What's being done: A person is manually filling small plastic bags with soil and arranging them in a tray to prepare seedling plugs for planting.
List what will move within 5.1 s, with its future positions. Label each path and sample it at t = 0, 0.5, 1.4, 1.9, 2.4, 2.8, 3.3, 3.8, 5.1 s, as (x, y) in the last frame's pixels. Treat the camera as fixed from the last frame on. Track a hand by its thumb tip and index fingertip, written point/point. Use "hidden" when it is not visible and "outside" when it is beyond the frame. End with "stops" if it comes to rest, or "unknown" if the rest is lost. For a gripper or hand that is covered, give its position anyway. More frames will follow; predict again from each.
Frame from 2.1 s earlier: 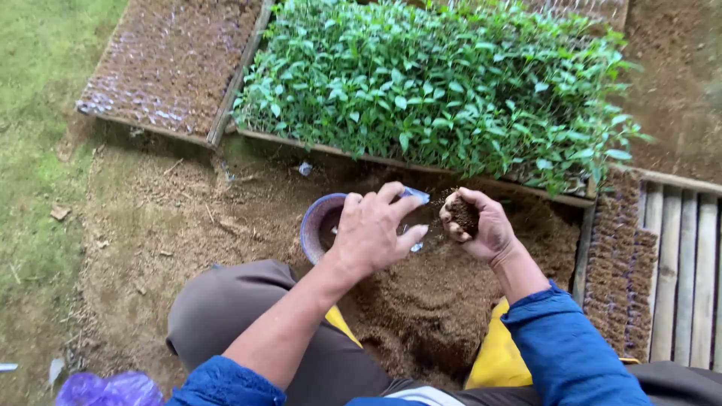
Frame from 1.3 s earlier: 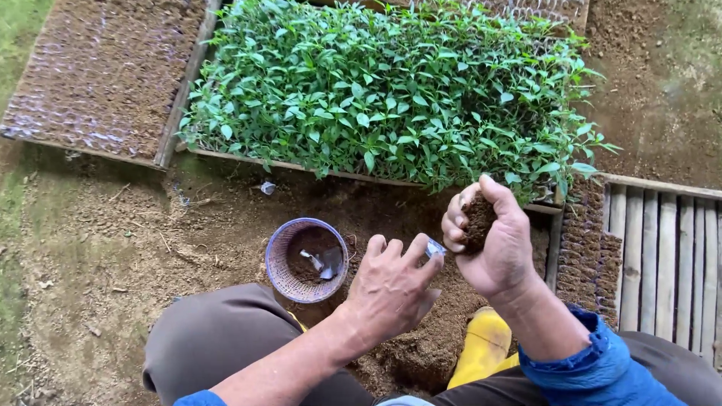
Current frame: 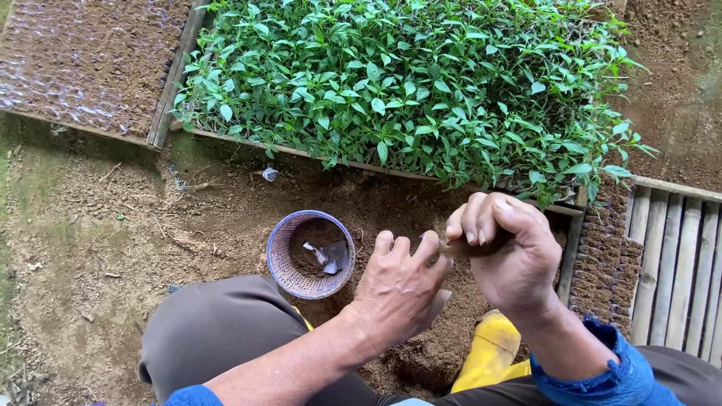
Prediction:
small plastic seedling bag: (443, 247) (443, 249) (431, 251) (425, 245) (423, 232) (423, 233) (424, 234) (421, 233) (441, 255)
left hand: (449, 294)/(437, 264) (448, 293)/(438, 260) (432, 279)/(422, 258) (426, 279)/(428, 248) (417, 259)/(422, 214) (434, 249)/(440, 219) (441, 251)/(440, 220) (436, 253)/(435, 221) (452, 278)/(457, 244)
right hand: (498, 211)/(490, 243) (504, 221)/(483, 249) (463, 260)/(423, 236) (429, 264)/(419, 234) (427, 245)/(421, 225) (429, 244)/(424, 225) (456, 244)/(463, 229) (430, 270)/(445, 251) (516, 179)/(493, 172)

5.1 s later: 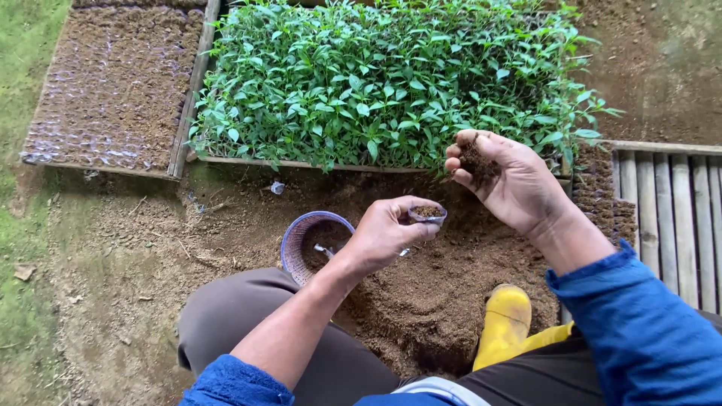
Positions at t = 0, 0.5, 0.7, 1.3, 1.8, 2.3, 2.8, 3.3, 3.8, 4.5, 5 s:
small plastic seedling bag: (428, 214) (442, 227) (443, 223) (445, 217) (437, 205) (415, 191) (416, 192) (420, 203) (423, 213) stops
left hand: (439, 230)/(440, 204) (448, 242)/(452, 220) (449, 239)/(454, 218) (456, 234)/(457, 216) (444, 222)/(449, 200) (428, 207)/(427, 198) (429, 214)/(435, 188) (429, 216)/(437, 199) (429, 217)/(427, 214) (434, 215)/(437, 212) (422, 197)/(442, 196)
right hand: (478, 137)/(459, 136) (467, 139)/(453, 170) (463, 141)/(456, 174) (467, 143)/(458, 186) (451, 183)/(421, 166) (440, 214)/(415, 180) (468, 196)/(414, 193) (435, 229)/(409, 187) (423, 233)/(406, 195) (423, 229)/(409, 193) (429, 226)/(412, 191)

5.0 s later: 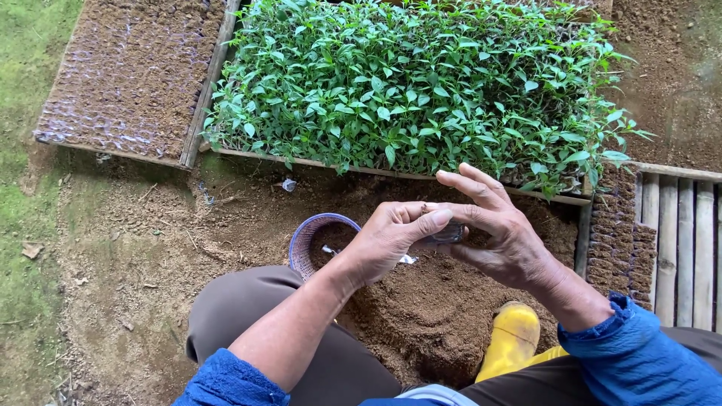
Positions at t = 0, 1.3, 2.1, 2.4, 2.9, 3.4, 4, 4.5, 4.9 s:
small plastic seedling bag: (447, 231) (446, 230) (442, 232) (440, 230) (441, 228) (436, 218) (439, 219) (658, 137) (698, 213)
left hand: (446, 217)/(466, 215) (454, 230)/(462, 232) (461, 237)/(469, 225) (462, 247)/(468, 233) (459, 238)/(466, 232) (450, 233)/(441, 175) (443, 231)/(443, 172) (429, 231)/(400, 171) (416, 265)/(391, 217)
right hand: (449, 244)/(434, 208) (433, 249)/(429, 206) (430, 249)/(426, 212) (433, 245)/(427, 212) (435, 245)/(429, 209) (458, 226)/(452, 186) (447, 233)/(445, 209) (677, 146)/(658, 137) (700, 214)/(701, 213)

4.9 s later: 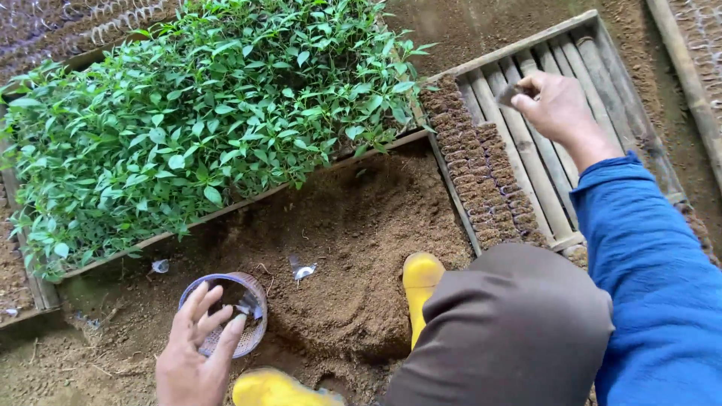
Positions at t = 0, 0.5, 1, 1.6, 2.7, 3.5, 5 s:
small plastic seedling bag: (511, 96) (481, 119) (479, 124) (487, 121) hidden hidden hidden
small plastic seedling bag: (303, 270) (303, 270) (303, 270) (303, 270) (300, 271) (255, 255) (209, 272)
left hand: (240, 320)/(203, 281) (242, 320)/(207, 296) (247, 320)/(218, 296) (203, 330)/(188, 296) (153, 324)/(122, 286) (182, 286)/(168, 256) (193, 259)/(220, 282)
right hand: (511, 98)/(514, 94) (496, 118)/(476, 112) (477, 121)/(472, 118) (507, 116)/(520, 127) (308, 282)/(308, 263) (260, 249)/(263, 248) (206, 248)/(231, 269)

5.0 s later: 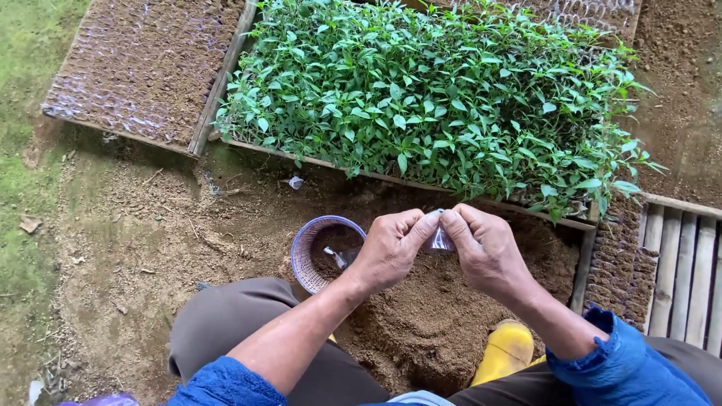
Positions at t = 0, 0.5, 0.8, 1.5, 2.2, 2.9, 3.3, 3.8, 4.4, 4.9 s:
small plastic seedling bag: (441, 233) (447, 229) (438, 227) (444, 218) (433, 208) (432, 218) stops
left hand: (439, 215)/(437, 245) (453, 227)/(454, 210) (437, 213)/(432, 218) (437, 224)/(431, 201) (413, 217)/(412, 212) (425, 212)/(423, 209) (415, 215)/(409, 202) (433, 222)/(429, 217) (433, 218)/(430, 212) (439, 228)/(433, 218)
right hand: (444, 212)/(443, 240) (452, 206)/(440, 237) (444, 218)/(442, 210) (457, 208)/(447, 218) (439, 218)/(437, 224) (445, 211)/(435, 216) (454, 207)/(445, 215) (445, 211)/(439, 209) (446, 212)/(440, 217) (445, 209)/(441, 218)

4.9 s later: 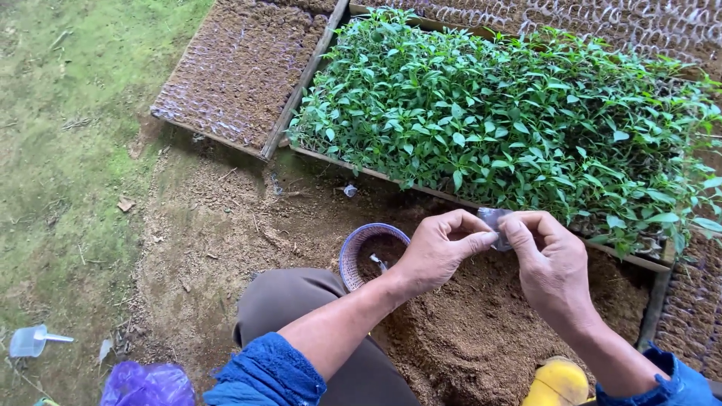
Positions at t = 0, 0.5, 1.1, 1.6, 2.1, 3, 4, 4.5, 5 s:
left hand: (497, 237)/(491, 229) (496, 249)/(500, 237) (495, 250)/(507, 218) (493, 248)/(506, 216) (492, 239)/(493, 200) (489, 238)/(494, 223) (471, 228)/(486, 213) (473, 228)/(491, 216) (476, 228)/(491, 215)
right hand: (505, 220)/(499, 229) (508, 224)/(501, 225) (513, 221)/(493, 229) (507, 223)/(497, 229) (515, 212)/(502, 222) (508, 220)/(499, 221) (509, 223)/(502, 224) (499, 223)/(493, 226) (511, 217)/(492, 211)

